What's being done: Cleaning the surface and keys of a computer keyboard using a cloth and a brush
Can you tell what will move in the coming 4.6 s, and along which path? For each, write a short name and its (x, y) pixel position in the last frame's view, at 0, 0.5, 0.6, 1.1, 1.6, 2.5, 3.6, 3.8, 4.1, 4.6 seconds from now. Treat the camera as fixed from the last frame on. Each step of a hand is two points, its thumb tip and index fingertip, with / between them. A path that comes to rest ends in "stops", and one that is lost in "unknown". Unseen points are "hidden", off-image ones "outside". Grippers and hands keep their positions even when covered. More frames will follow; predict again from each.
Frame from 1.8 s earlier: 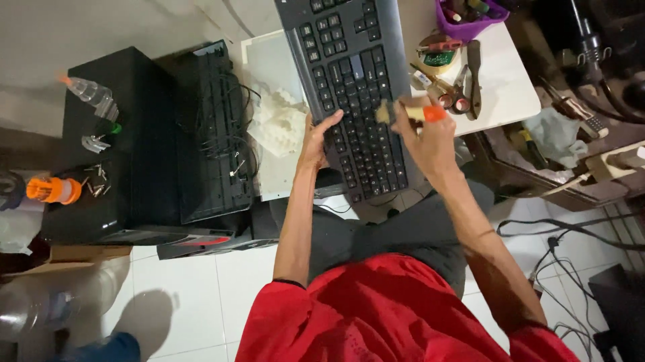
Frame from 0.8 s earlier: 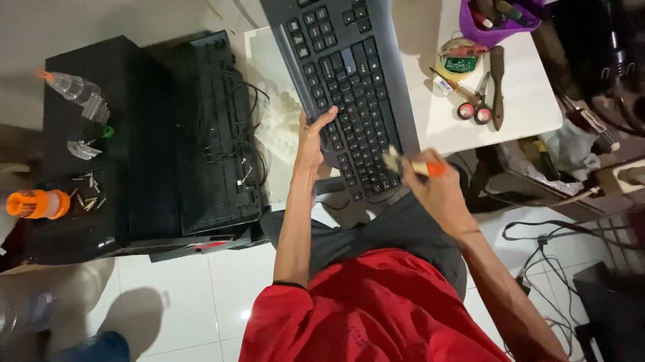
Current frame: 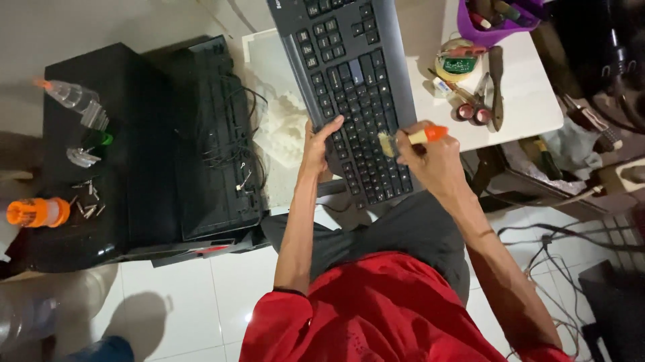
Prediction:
black Lenovo keyboard: (356, 84) (363, 85) (366, 85) (369, 88) (364, 84) (375, 89) (349, 72) (354, 72) (363, 73) (363, 73)
paintbrush with orange-tipped handle: (413, 138) (410, 127) (413, 111) (412, 97) (418, 122) (412, 103) (406, 160) (417, 180) (414, 149) (452, 145)
left hand: (341, 122)/(332, 109) (347, 121)/(342, 110) (353, 120)/(346, 108) (353, 121)/(347, 112) (342, 116)/(339, 108) (353, 121)/(348, 107) (328, 102)/(318, 93) (331, 103)/(320, 95) (342, 103)/(329, 95) (339, 101)/(328, 91)
right hand: (395, 135)/(403, 140) (395, 125)/(399, 128) (393, 103)/(397, 103) (393, 91)/(396, 86) (409, 147)/(416, 141) (395, 97)/(395, 93) (396, 156)/(396, 152) (410, 179)/(410, 174) (400, 143)/(400, 136) (433, 137)/(440, 133)

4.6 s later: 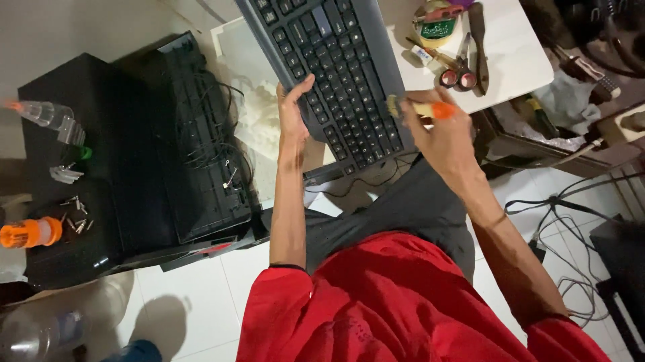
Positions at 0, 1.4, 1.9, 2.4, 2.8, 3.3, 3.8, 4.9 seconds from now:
black Lenovo keyboard: (329, 45) (321, 45) (322, 45) (316, 47) (317, 43) (316, 41) (316, 44) (327, 49)
paintbrush with orange-tipped handle: (421, 109) (444, 151) (440, 149) (441, 130) (385, 154) (386, 145) (377, 154) (421, 120)
left hand: (308, 78)/(296, 70) (301, 82)/(291, 71) (304, 81)/(296, 72) (301, 82)/(291, 74) (304, 78)/(290, 74) (304, 83)/(297, 73) (306, 79)/(293, 72) (315, 88)/(312, 81)
right hand: (401, 103)/(407, 98) (433, 144)/(433, 137) (424, 141)/(427, 135) (414, 122)/(422, 114) (364, 150)/(383, 151) (364, 150)/(374, 136) (360, 148)/(369, 156) (396, 116)/(407, 108)

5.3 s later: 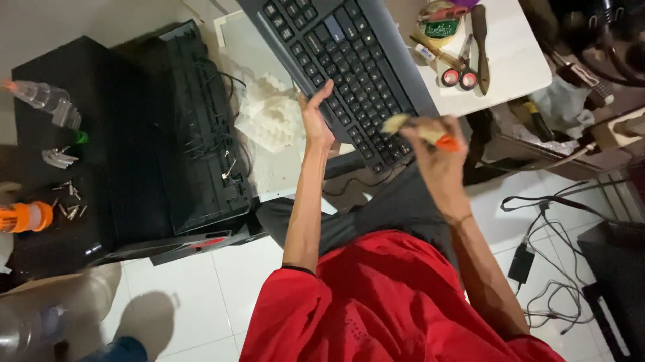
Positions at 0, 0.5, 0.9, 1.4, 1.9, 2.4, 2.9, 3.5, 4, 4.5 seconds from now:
paintbrush with orange-tipped handle: (421, 133) (421, 134) (396, 149) (398, 149) (413, 140) (408, 132) (421, 117) (392, 150) (410, 142) (392, 141)
right hand: (398, 131)/(410, 126) (398, 132)/(408, 126) (372, 151)/(382, 142) (371, 154)/(377, 147) (390, 138)/(395, 126) (384, 130)/(394, 125) (402, 116)/(409, 107) (367, 156)/(372, 150) (383, 139)/(392, 132) (366, 134)/(374, 133)

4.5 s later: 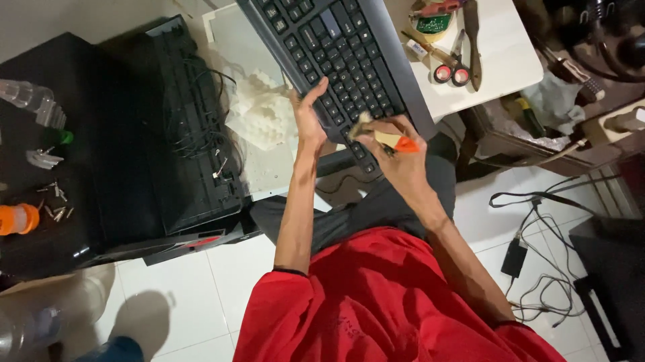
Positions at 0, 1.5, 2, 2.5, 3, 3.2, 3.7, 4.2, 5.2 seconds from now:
paintbrush with orange-tipped handle: (385, 138) (396, 116) (380, 124) (379, 130) (389, 111) (399, 101) (369, 112) (388, 109) (396, 88)
left hand: (321, 84)/(307, 72) (325, 75)/(316, 64) (327, 78)/(324, 70) (328, 81)/(319, 71) (324, 84)/(315, 76) (324, 81)/(311, 76) (328, 87)/(319, 82) (327, 91)/(319, 85) (330, 92)/(323, 85)
right hand: (359, 131)/(367, 130) (372, 114)/(381, 108) (355, 125)/(363, 117) (353, 129)/(360, 118) (363, 113)/(369, 109) (374, 97)/(381, 88) (345, 114)/(352, 104) (364, 112)/(372, 100) (376, 83)/(381, 77)

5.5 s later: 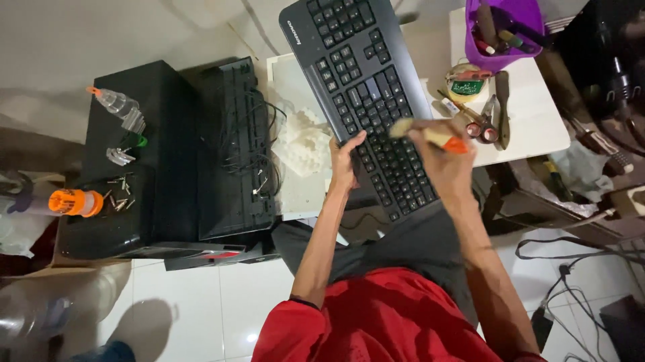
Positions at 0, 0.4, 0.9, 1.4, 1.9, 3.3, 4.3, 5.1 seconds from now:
black Lenovo keyboard: (374, 102) (376, 100) (376, 99) (376, 98) (382, 98) (389, 94) (385, 87) (383, 92)
paintbrush with orange-tipped handle: (429, 136) (427, 137) (429, 136) (406, 133) (389, 134) (389, 128) (392, 134) (391, 123)
left hand: (362, 131)/(352, 126) (350, 125)/(360, 131) (328, 119)/(355, 118) (327, 103)/(346, 107) (332, 109)/(361, 113) (338, 108)/(364, 113) (337, 101)/(361, 105) (337, 101)/(346, 98)
right hand: (406, 132)/(413, 129) (406, 135)/(414, 130) (407, 134)/(413, 128) (387, 132)/(385, 122) (373, 132)/(369, 124) (373, 127)/(370, 120) (374, 141)/(375, 132) (372, 117)/(366, 113)

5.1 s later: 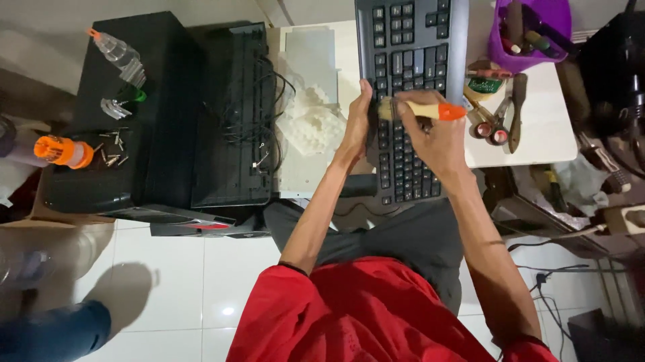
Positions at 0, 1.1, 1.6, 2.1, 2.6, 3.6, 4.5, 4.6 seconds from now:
black Lenovo keyboard: (412, 76) (407, 67) (410, 68) (406, 65) (400, 63) (391, 69) (382, 69) (384, 70)
paintbrush with orange-tipped handle: (421, 110) (411, 150) (417, 143) (416, 148) (414, 163) (430, 178) (424, 181) (429, 177)
left hand: (364, 78)/(369, 78) (357, 77)/(384, 77) (359, 73)/(386, 79) (358, 70)/(382, 75) (350, 68)/(375, 69) (337, 62)/(358, 61) (326, 63)/(346, 64) (327, 65)/(350, 70)
right hand: (402, 100)/(397, 95) (403, 157)/(400, 150) (400, 142)/(401, 134) (402, 149)/(403, 142) (402, 169)/(402, 162) (413, 175)/(412, 165) (411, 183)/(411, 174) (416, 176)/(416, 166)

